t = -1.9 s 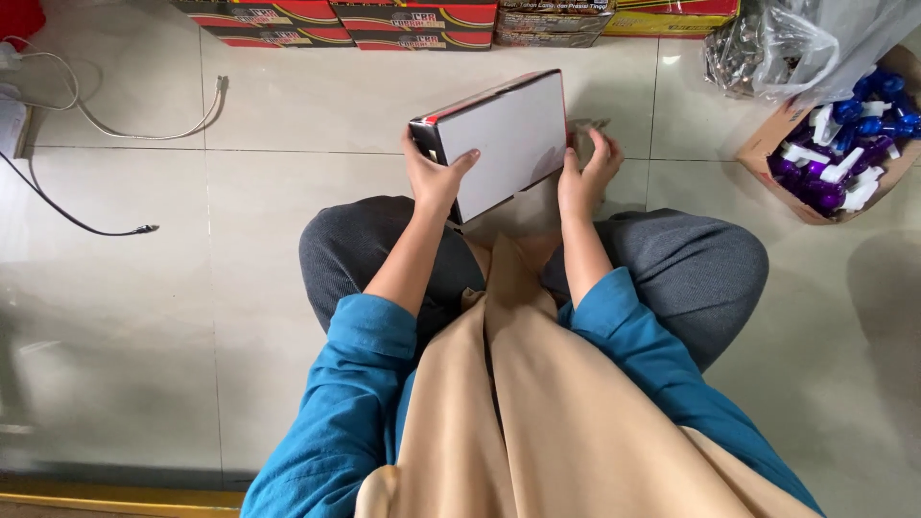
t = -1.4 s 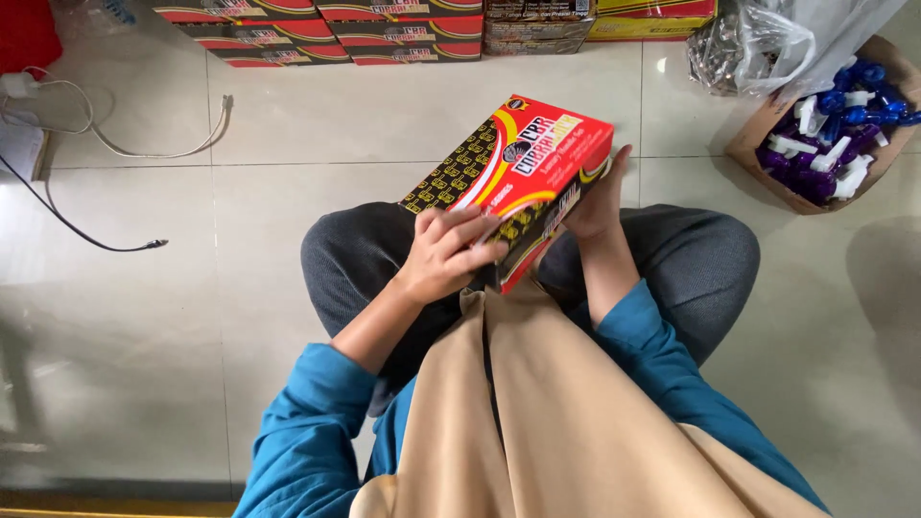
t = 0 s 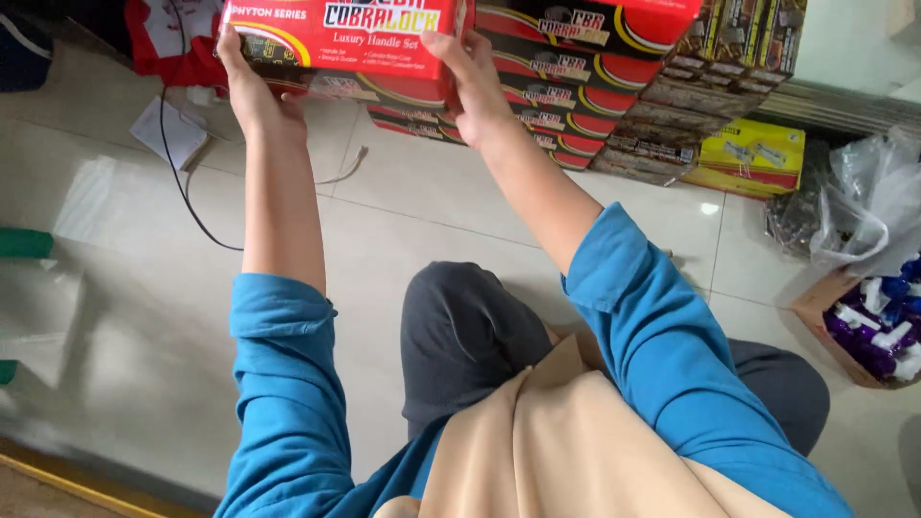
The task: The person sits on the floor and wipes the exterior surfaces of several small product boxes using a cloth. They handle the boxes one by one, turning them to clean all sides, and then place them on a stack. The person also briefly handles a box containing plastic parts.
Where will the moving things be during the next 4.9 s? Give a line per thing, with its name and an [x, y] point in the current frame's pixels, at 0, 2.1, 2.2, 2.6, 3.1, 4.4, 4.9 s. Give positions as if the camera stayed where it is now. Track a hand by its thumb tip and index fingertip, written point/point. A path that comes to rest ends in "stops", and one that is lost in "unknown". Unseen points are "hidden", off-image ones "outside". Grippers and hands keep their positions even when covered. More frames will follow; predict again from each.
red and black handle set box: [343, 46] hidden hidden hidden outside stops
beige wiping cloth: [671, 254] [671, 254] [671, 254] [671, 254] [660, 271] hidden hidden
open cardboard box of plastic taps: [872, 325] [872, 325] [872, 325] [872, 325] [881, 308] [669, 263] [575, 256]

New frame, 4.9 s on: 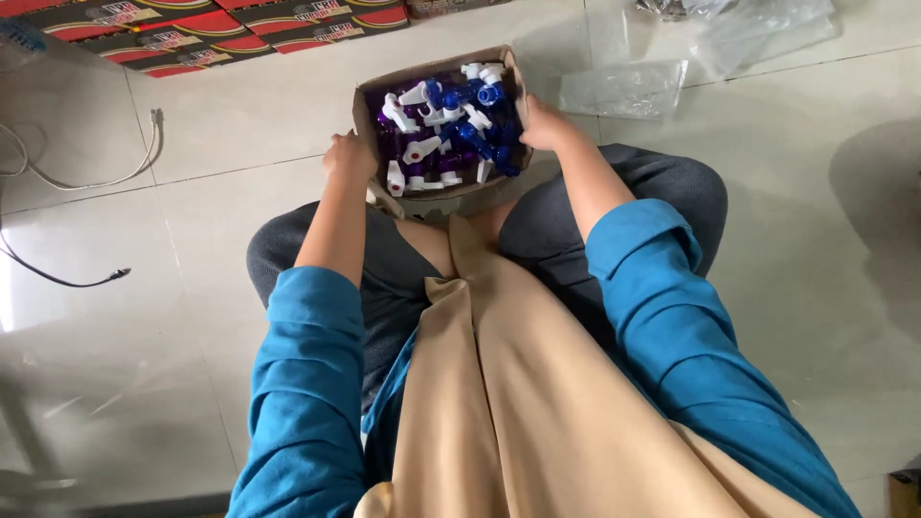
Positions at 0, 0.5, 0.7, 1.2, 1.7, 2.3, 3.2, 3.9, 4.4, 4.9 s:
beige wiping cloth: hidden [382, 197] [378, 188] [380, 174] [384, 157] [386, 140] [379, 139] [381, 140] [380, 142] [363, 168]
small clear plastic bag: [612, 89] [586, 21] [584, 17] outside outside [715, 26] outside outside outside outside
crumpled clear plastic bag: [763, 35] [763, 35] [763, 35] [763, 35] [763, 35] [783, 0] outside outside outside outside
left hand: [363, 165]/[356, 146] [347, 158]/[348, 145] [346, 155]/[351, 150] [345, 145]/[352, 142] [344, 137]/[351, 131] [340, 135]/[347, 138] [340, 140]/[344, 136] [346, 136]/[350, 131] [357, 131]/[357, 124] [347, 128]/[344, 117]
right hand: [518, 139]/[529, 95] [586, 112]/[592, 51] [585, 110]/[587, 60] [562, 76]/[553, 76] outside [718, 33]/[777, 33] outside outside outside [536, 64]/[537, 19]

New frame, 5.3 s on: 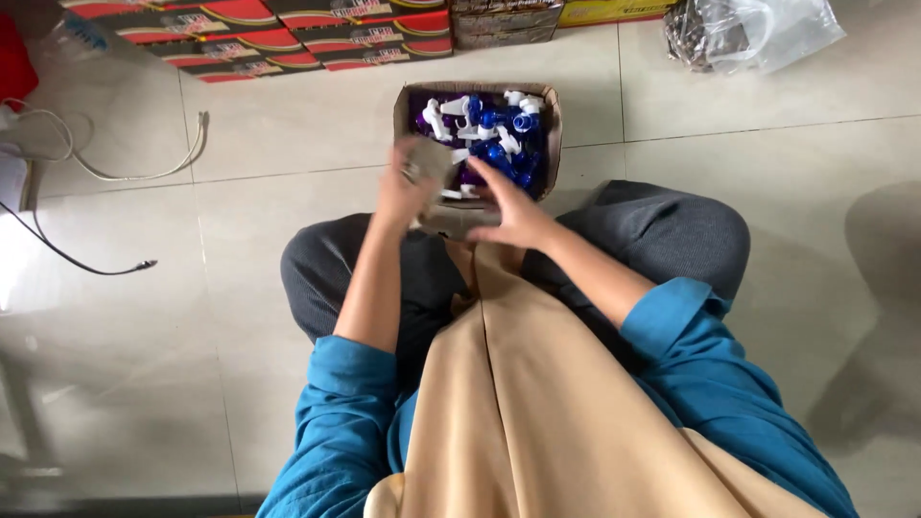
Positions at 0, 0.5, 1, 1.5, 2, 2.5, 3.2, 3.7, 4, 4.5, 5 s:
beige wiping cloth: [427, 170] [602, 129] [553, 111] [572, 117] [547, 134] [562, 119] [562, 116] [563, 118] [577, 120] [568, 127] [564, 127]
open cardboard box of plastic taps: [479, 144] [479, 144] [471, 140] [461, 131] [461, 131] [469, 112] stops
left hand: [441, 181]/[422, 137] [419, 168]/[390, 154] [431, 183]/[398, 166] [415, 148]/[393, 139] [383, 161]/[399, 137] [389, 150]/[386, 121] [382, 111]/[380, 111] [425, 159]/[406, 137] [408, 147]/[403, 144] [439, 161]/[441, 118] [426, 158]/[446, 120]
right hand: [466, 240]/[468, 157] [587, 132]/[619, 112] [536, 145]/[561, 94] [562, 116]/[594, 107] [523, 151]/[541, 130] [550, 142]/[553, 112] [554, 138]/[553, 108] [547, 135]/[552, 118] [561, 116]/[576, 115] [562, 121]/[571, 123] [564, 125]/[569, 122]

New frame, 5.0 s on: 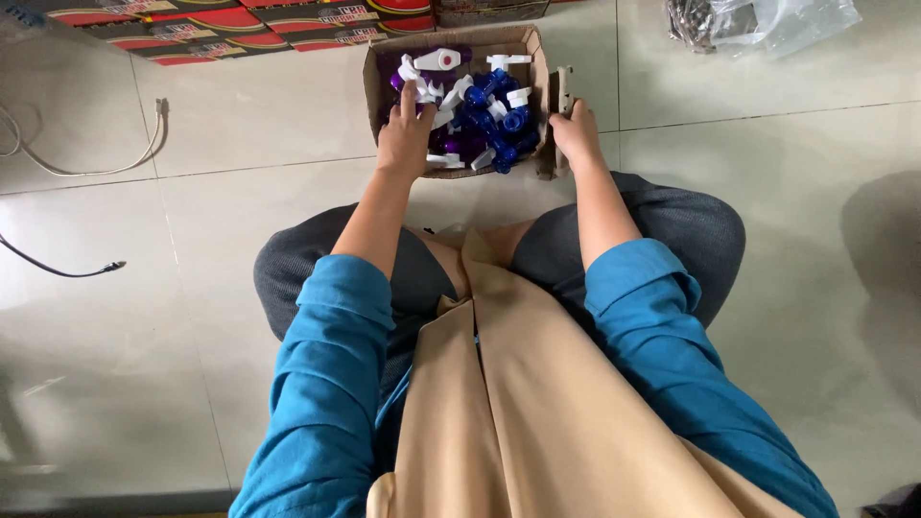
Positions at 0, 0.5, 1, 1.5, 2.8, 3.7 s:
bunch of purple and white plastic taps: [436, 141] [439, 141] [434, 138] [429, 127] [414, 175] [464, 219]
left hand: [409, 152]/[429, 110] [433, 156]/[421, 101] [427, 150]/[426, 109] [433, 156]/[425, 110] [408, 149]/[398, 139] [441, 178]/[453, 184]
right hand: [557, 116]/[563, 111] [550, 83]/[570, 51] [439, 99]/[421, 97] [434, 92]/[430, 90] [486, 172]/[489, 130] [473, 200]/[486, 188]

